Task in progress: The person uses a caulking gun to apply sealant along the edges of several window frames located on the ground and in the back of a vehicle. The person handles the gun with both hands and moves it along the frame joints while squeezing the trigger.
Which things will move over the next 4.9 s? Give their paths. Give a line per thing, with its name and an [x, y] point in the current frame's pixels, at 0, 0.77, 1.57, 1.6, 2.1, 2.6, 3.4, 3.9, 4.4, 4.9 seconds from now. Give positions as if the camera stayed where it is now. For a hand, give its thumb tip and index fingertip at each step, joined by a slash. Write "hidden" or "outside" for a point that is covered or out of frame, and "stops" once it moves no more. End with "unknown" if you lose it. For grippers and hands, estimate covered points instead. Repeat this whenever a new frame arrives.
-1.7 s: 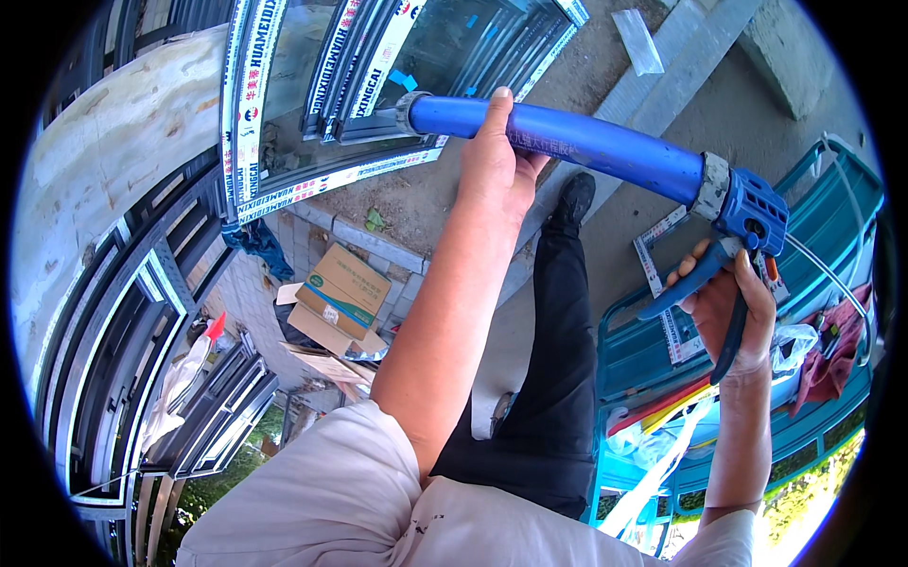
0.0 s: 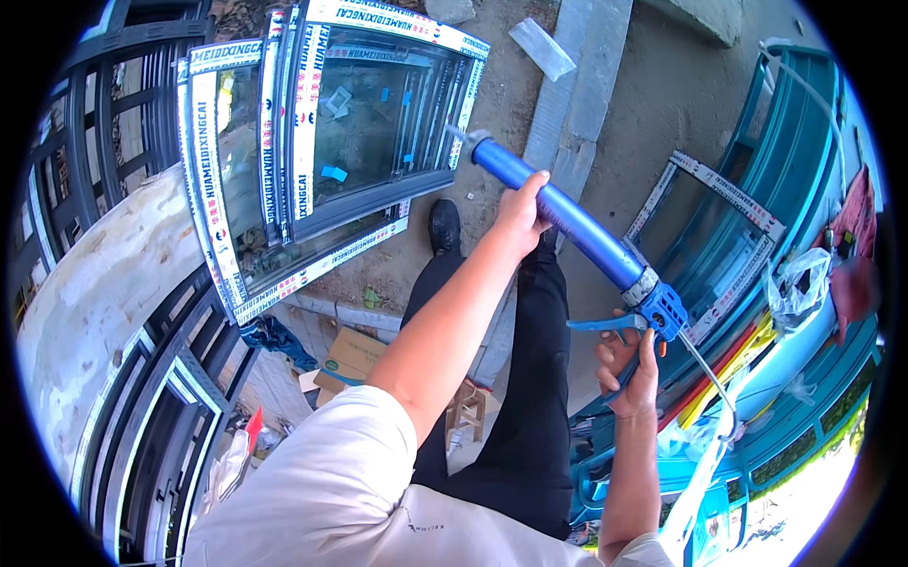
blue caulking gun: [579, 230] [545, 176] [543, 171] [543, 171] [540, 168] [537, 170] [532, 172] [526, 173] [520, 173] [511, 173]
left hand: [543, 174]/[544, 183] [540, 126]/[533, 135] [536, 121]/[529, 129] [536, 121]/[529, 129] [534, 116]/[527, 124] [530, 117]/[523, 124] [525, 117]/[516, 123] [518, 117]/[510, 124] [510, 118]/[501, 124] [499, 116]/[491, 125]
right hand: [652, 329]/[618, 313] [567, 258]/[549, 239] [562, 248]/[543, 229] [561, 248]/[543, 229] [560, 247]/[539, 231] [554, 249]/[531, 234] [551, 254]/[527, 244] [548, 260]/[522, 251] [545, 267]/[516, 260] [540, 276]/[511, 271]

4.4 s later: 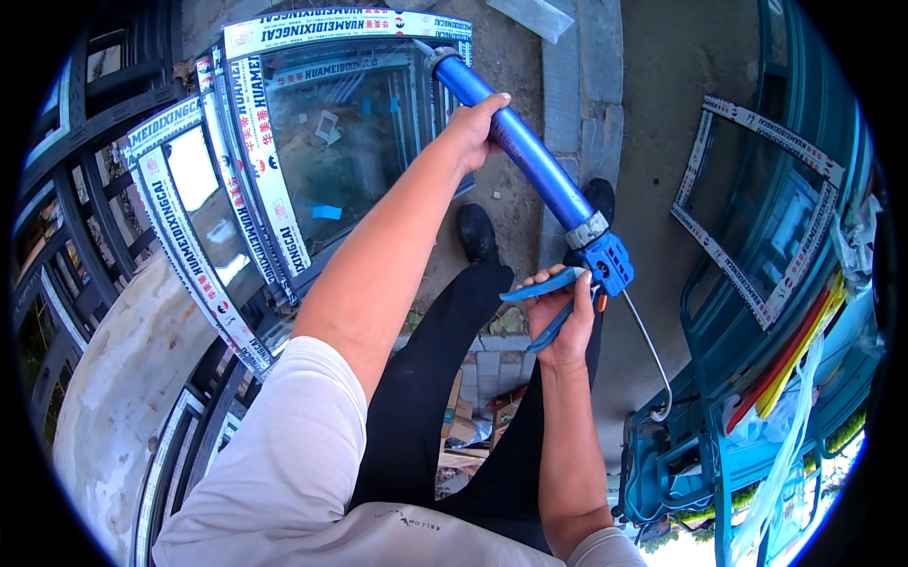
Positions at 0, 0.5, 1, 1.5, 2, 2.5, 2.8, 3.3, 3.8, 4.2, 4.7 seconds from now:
blue caulking gun: [536, 162] [525, 166] [512, 172] [498, 181] [482, 186] [472, 185] [474, 182] [520, 132] [532, 99] [533, 107] [533, 128]
left hand: [508, 97]/[501, 107] [493, 98]/[488, 111] [475, 98]/[473, 112] [455, 101]/[454, 116] [432, 100]/[436, 118] [417, 99]/[417, 119] [406, 93]/[412, 110] [400, 58]/[427, 69] [415, 45]/[440, 49] [415, 52]/[432, 55] [420, 74]/[436, 82]
right hand: [591, 272]/[554, 271] [586, 287]/[550, 289] [584, 302]/[545, 308] [580, 320]/[540, 325] [578, 334]/[535, 342] unknown

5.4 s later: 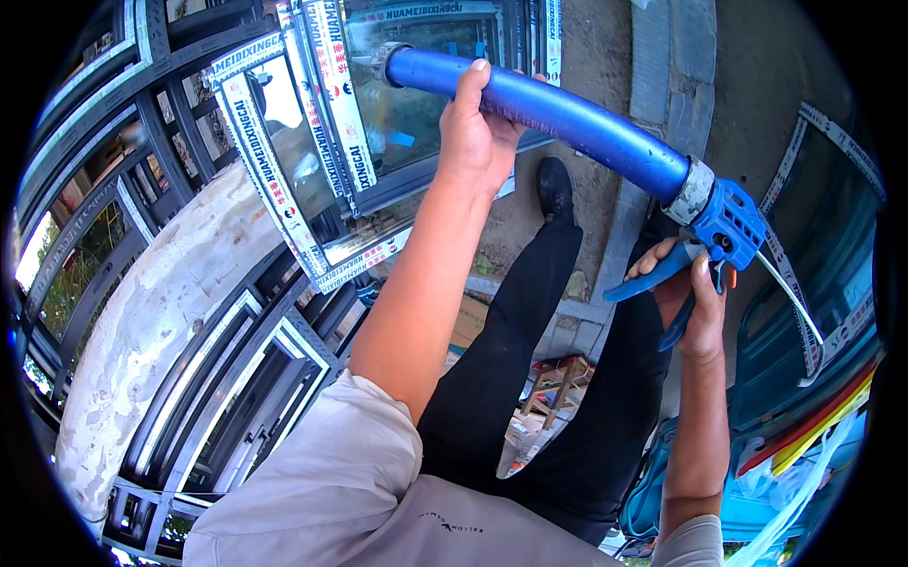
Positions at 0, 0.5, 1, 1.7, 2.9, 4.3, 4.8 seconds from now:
blue caulking gun: [579, 123] [571, 163] [567, 195] [566, 225] [569, 226] [733, 83] [729, 87]
left hand: [478, 63]/[509, 75] [479, 107]/[513, 115] [482, 143]/[512, 150] [486, 181]/[508, 184] [479, 184]/[504, 188] outside/[613, 1] outside
right hand: [709, 256]/[664, 248] [687, 291]/[653, 279] [676, 311]/[646, 300] [668, 327]/[640, 320] [694, 321]/[658, 291] [791, 219]/[774, 193] [784, 225]/[767, 201]

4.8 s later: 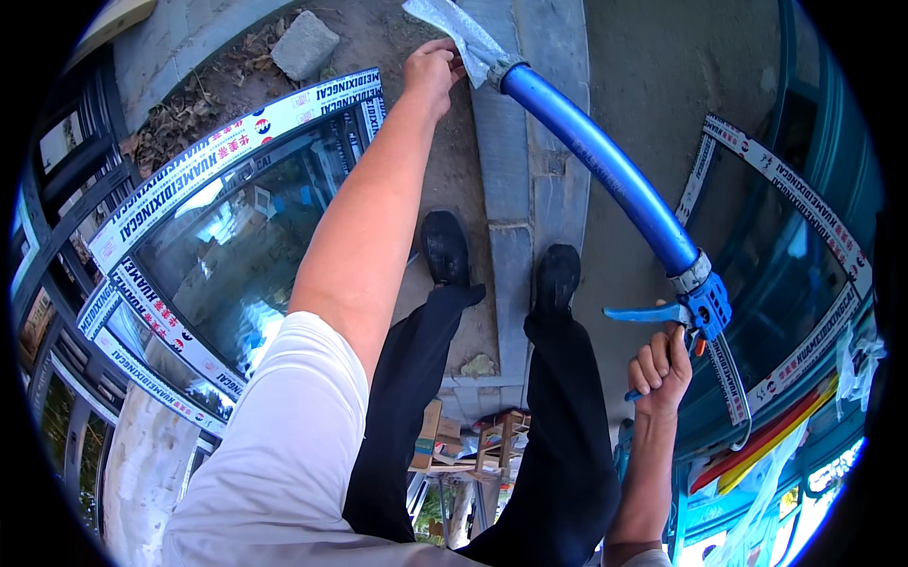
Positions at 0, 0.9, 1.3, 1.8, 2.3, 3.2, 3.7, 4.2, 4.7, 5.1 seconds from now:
blue caulking gun: [607, 163] [634, 191] [656, 208] [668, 347] [614, 413] hidden hidden hidden hidden hidden
clear plastic wrapper strip: [457, 31] [449, 38] [435, 12] stops
left hand: [452, 51]/[453, 40] [438, 31]/[432, 31] [439, 66]/[440, 73] [581, 212]/[603, 226] [576, 337]/[576, 327] unknown
right hand: [681, 329]/[660, 302] [704, 368]/[684, 338] [705, 395]/[689, 364] [743, 503]/[705, 466] [671, 526]/[651, 496] outside outside unknown

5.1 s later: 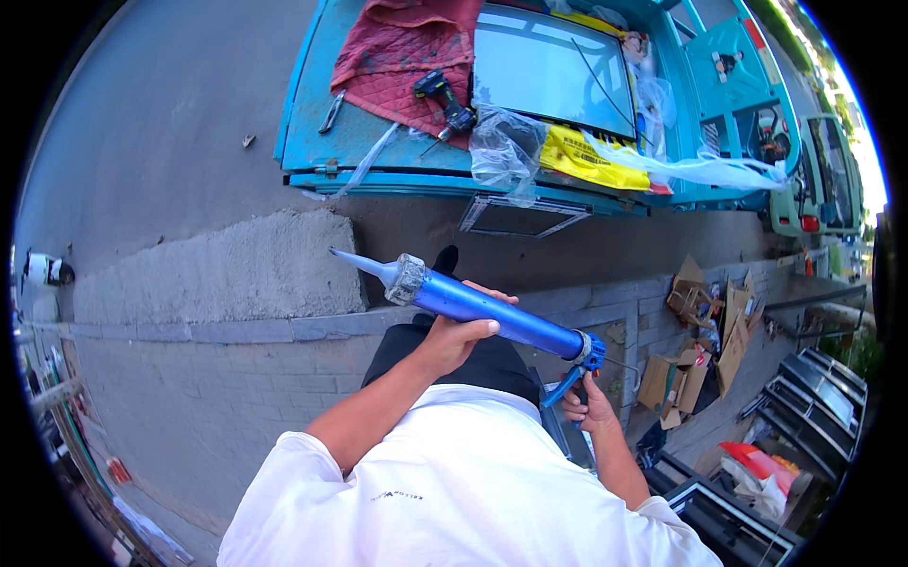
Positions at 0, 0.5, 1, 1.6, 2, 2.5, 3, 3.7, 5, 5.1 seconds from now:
blue caulking gun: [490, 313] [517, 298] [508, 329] [495, 297] [494, 293] [482, 304] [468, 311] [467, 259] [489, 341] [489, 341]
left hand: [497, 328]/[491, 297] [532, 295]/[538, 286] [521, 311]/[517, 317] [493, 277]/[491, 282] [492, 272]/[490, 278] [488, 283]/[484, 292] [476, 293]/[471, 299] [478, 305]/[477, 311] stops
right hand: [590, 370]/[562, 378] [546, 403]/[526, 396] [504, 418]/[491, 411] [506, 348]/[492, 341] [506, 341]/[494, 334] [485, 357]/[469, 352] [523, 305]/[515, 307] [483, 234]/[476, 230] [472, 231]/[467, 230] [473, 231]/[467, 230]

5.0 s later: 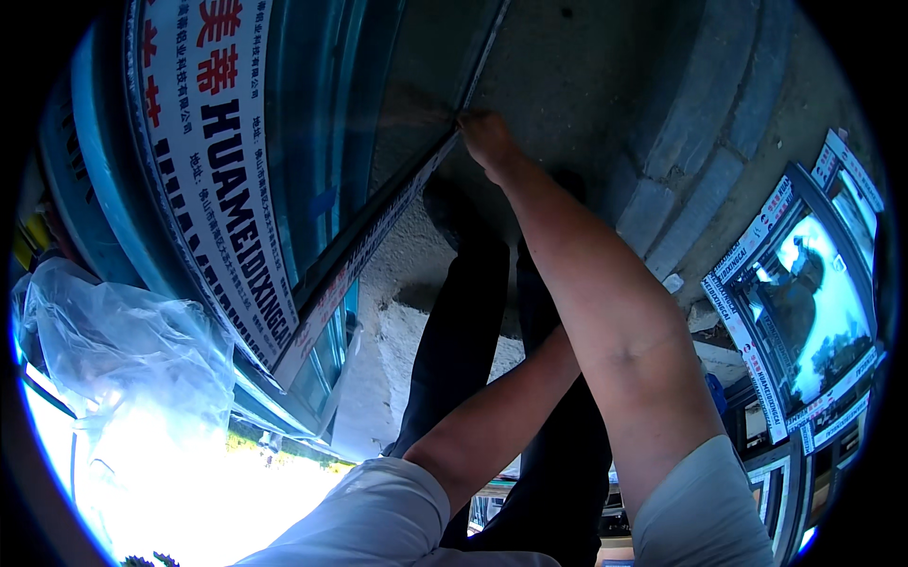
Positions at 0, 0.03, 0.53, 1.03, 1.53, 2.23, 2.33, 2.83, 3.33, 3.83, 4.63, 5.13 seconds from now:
blue caulking gun: [714, 394] [713, 392] [714, 394] [618, 294] [622, 294] [642, 296] [635, 278] [679, 240] [659, 222] [631, 194] [624, 178] [631, 174]
left hand: [638, 289]/[645, 291] [638, 289]/[645, 291] [632, 276]/[642, 278] [611, 252]/[615, 260] [610, 249]/[612, 259] [628, 241]/[629, 251] [625, 227]/[628, 239] [667, 175]/[668, 189] [637, 157]/[654, 177] [590, 150]/[602, 159] [573, 139]/[588, 147] [572, 136]/[592, 143]
right hand: [461, 119]/[457, 125] [461, 119]/[456, 125] [461, 124]/[462, 124] [527, 25]/[524, 13] outside [679, 144]/[686, 166] [725, 240]/[723, 252] [695, 423]/[697, 412] [700, 377]/[682, 356] [735, 302]/[707, 293] [736, 277]/[708, 268] [753, 269]/[722, 251]

